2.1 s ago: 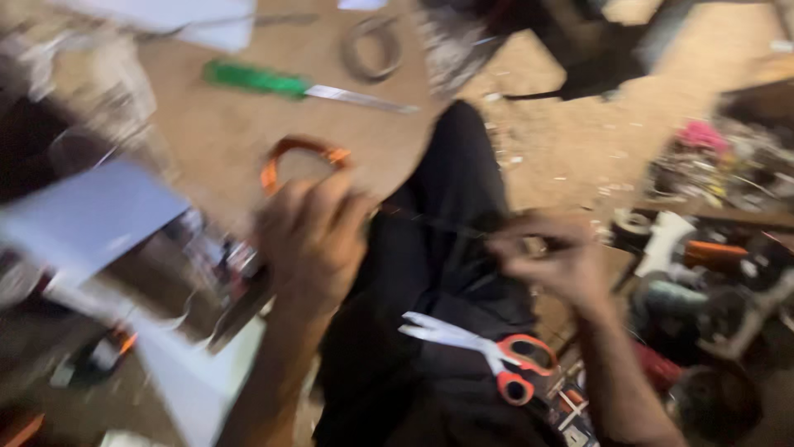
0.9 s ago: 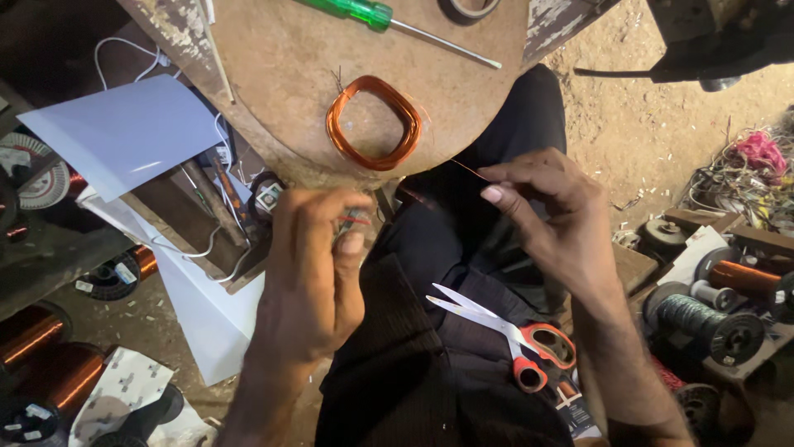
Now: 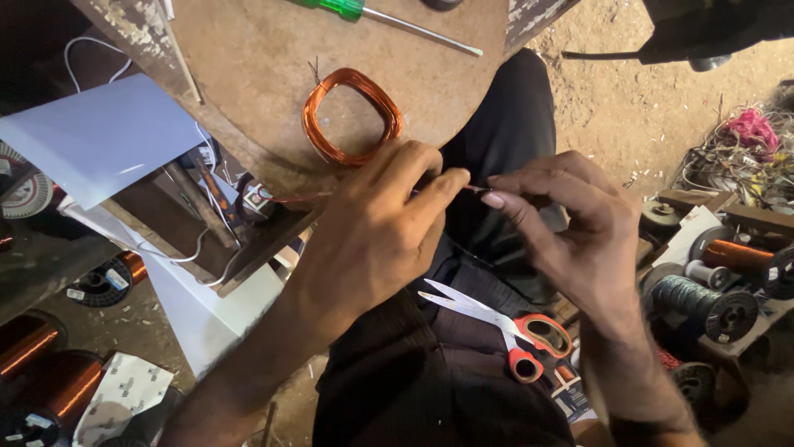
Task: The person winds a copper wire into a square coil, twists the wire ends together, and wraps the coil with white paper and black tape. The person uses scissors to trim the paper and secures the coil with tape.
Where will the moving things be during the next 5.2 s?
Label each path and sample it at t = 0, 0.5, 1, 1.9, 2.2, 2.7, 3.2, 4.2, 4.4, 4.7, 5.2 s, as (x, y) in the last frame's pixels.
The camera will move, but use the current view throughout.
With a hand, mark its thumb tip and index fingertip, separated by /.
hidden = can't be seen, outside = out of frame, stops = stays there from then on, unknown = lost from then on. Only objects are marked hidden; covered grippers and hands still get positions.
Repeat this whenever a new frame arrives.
red lead wire with beige sleeve: (304, 199) (304, 192) (301, 183) (307, 169) (304, 169) hidden hidden hidden hidden hidden hidden
left hand: (445, 196)/(460, 169) (456, 195)/(455, 176) (435, 192)/(457, 162) (454, 199)/(464, 176) (456, 199)/(467, 175) (435, 221)/(445, 204) (380, 215)/(389, 202) (384, 220)/(388, 213) (380, 224)/(384, 215) (364, 217)/(368, 212) (341, 198)/(346, 194)
right hand: (494, 203)/(500, 184) (487, 182)/(490, 168) (460, 185)/(463, 168) (469, 217)/(465, 199) (468, 227)/(466, 208) (494, 229)/(492, 221) (499, 237)/(496, 220) (477, 252)/(475, 234) (482, 251)/(481, 229) (473, 245)/(471, 227) (449, 257)/(448, 240)

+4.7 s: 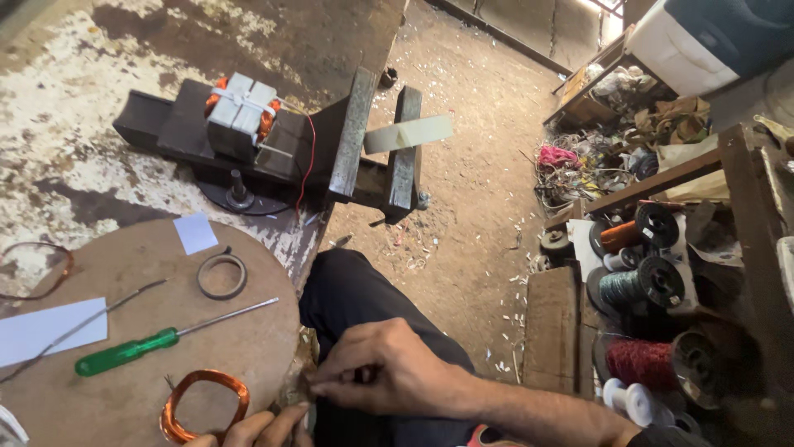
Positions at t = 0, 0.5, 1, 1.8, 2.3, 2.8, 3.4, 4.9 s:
left hand: (299, 421)/(296, 417) (289, 410)/(288, 405) (297, 411)/(292, 406) (305, 419)/(302, 404) (320, 418)/(309, 409) (309, 411)/(296, 407) (300, 436)/(290, 415) outside/(193, 441)
right hand: (327, 416)/(317, 404) (333, 427)/(326, 415) (327, 419)/(317, 408) (344, 409)/(332, 395) (345, 399)/(329, 385) (330, 404)/(319, 390) (308, 385)/(281, 366) (262, 388)/(237, 392)

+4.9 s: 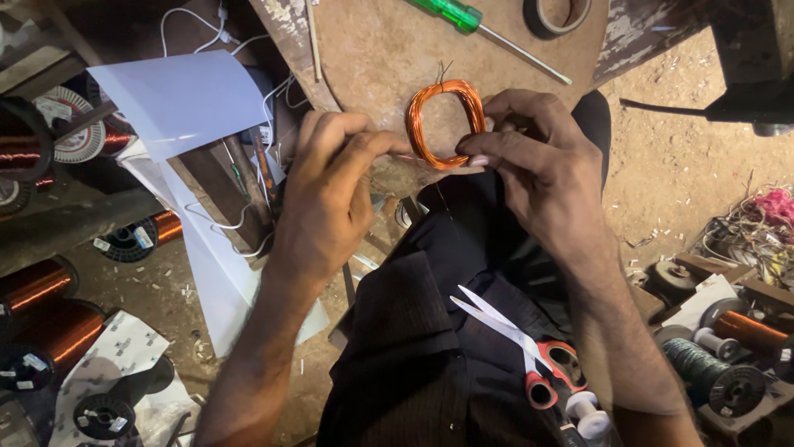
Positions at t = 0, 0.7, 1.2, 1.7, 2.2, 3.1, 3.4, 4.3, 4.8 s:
red lead wire with beige sleeve: (399, 155) (447, 185) (357, 163) (482, 184) (496, 188) (497, 187) (475, 177) (428, 183) (378, 189)
left hand: (363, 161)/(396, 142) (439, 189)/(444, 175) (472, 187)/(484, 173) (475, 170)/(490, 168) (485, 176)/(503, 163) (459, 174)/(485, 166) (462, 178)/(471, 156) (441, 183)/(444, 152) (330, 195)/(324, 175)
right hand: (473, 160)/(463, 140) (492, 152)/(487, 124) (501, 196)/(527, 169) (502, 196)/(567, 196) (512, 200)/(587, 200) (516, 196)/(576, 213) (503, 183)/(535, 162) (466, 181)/(518, 141) (465, 179)/(528, 155)

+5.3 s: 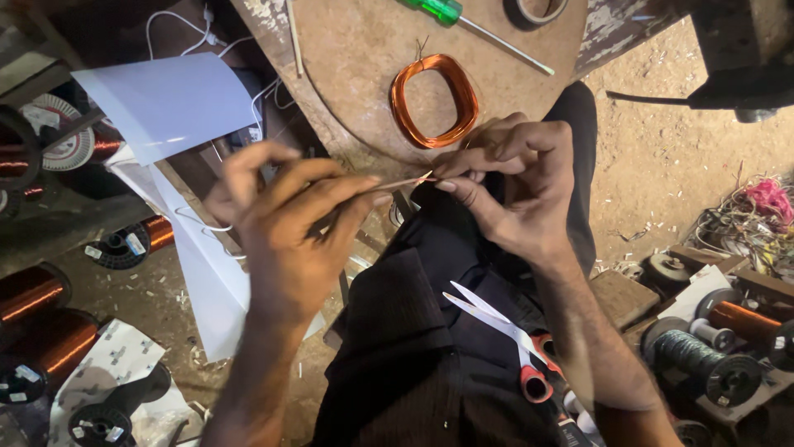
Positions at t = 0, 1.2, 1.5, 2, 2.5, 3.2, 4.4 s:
red lead wire with beige sleeve: (395, 185) (407, 184) (407, 180) (412, 176) (417, 172) (420, 160) (371, 50)
left hand: (382, 196)/(367, 182) (377, 190)/(392, 172) (376, 183)/(396, 169) (380, 180)/(399, 165) (391, 178)/(403, 162) (395, 163)/(396, 150) (383, 99)/(366, 75)
right hand: (444, 179)/(504, 153) (440, 178)/(497, 158) (440, 178)/(495, 157) (459, 169)/(504, 138) (462, 160)/(500, 135) (451, 163)/(464, 121) (416, 147)/(451, 134)

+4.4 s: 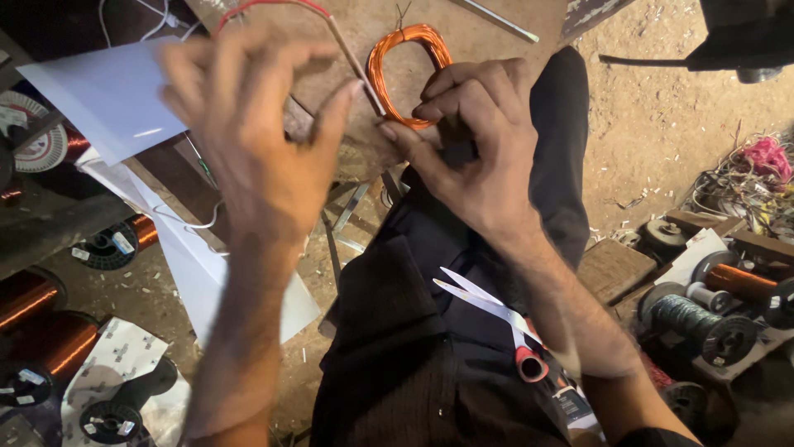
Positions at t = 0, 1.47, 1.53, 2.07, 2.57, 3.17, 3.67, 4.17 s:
square copper wire coil: (408, 76) (412, 92) (413, 92) (422, 79) (421, 111) stops
red lead wire with beige sleeve: (333, 25) (399, 19) (402, 18) outside (385, 73) stops
left hand: (352, 80)/(330, 55) (378, 100)/(390, 68) (379, 100)/(391, 65) (394, 93)/(400, 50) unknown
right hand: (393, 131)/(430, 116) (486, 130)/(495, 97) (487, 127)/(499, 91) (491, 140)/(508, 99) (557, 224)/(563, 207) (428, 204)/(435, 177) (471, 212)/(478, 195) (483, 216)/(491, 197)

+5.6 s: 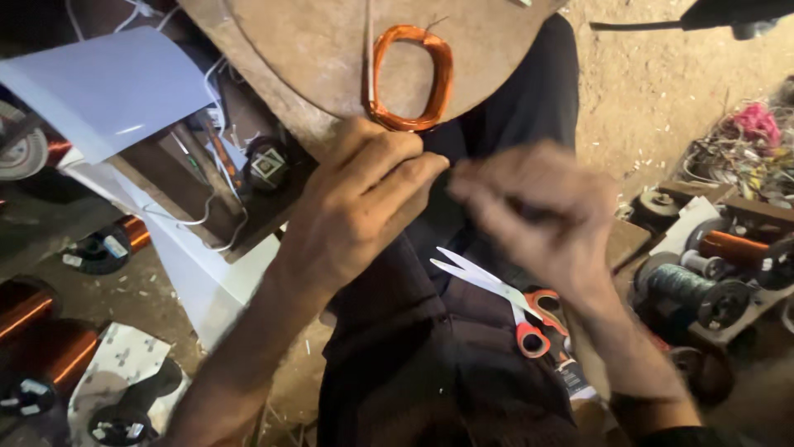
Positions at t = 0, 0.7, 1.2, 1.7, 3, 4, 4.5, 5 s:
black lead wire with sleeve: (449, 166) (455, 181) (455, 190) (458, 190) (406, 183) (403, 183) (398, 181) (391, 177)
left hand: (439, 182)/(442, 159) (446, 187)/(444, 165) (450, 193)/(447, 169) (452, 194)/(450, 174) (444, 202)/(451, 184) (448, 208)/(462, 185) (445, 208)/(448, 186) (443, 199)/(446, 182)
right hand: (459, 188)/(460, 176) (457, 199)/(459, 183) (461, 205)/(459, 189) (465, 206)/(465, 187) (466, 202)/(468, 186) (456, 226)/(461, 207) (466, 207)/(466, 190) (470, 209)/(463, 195)

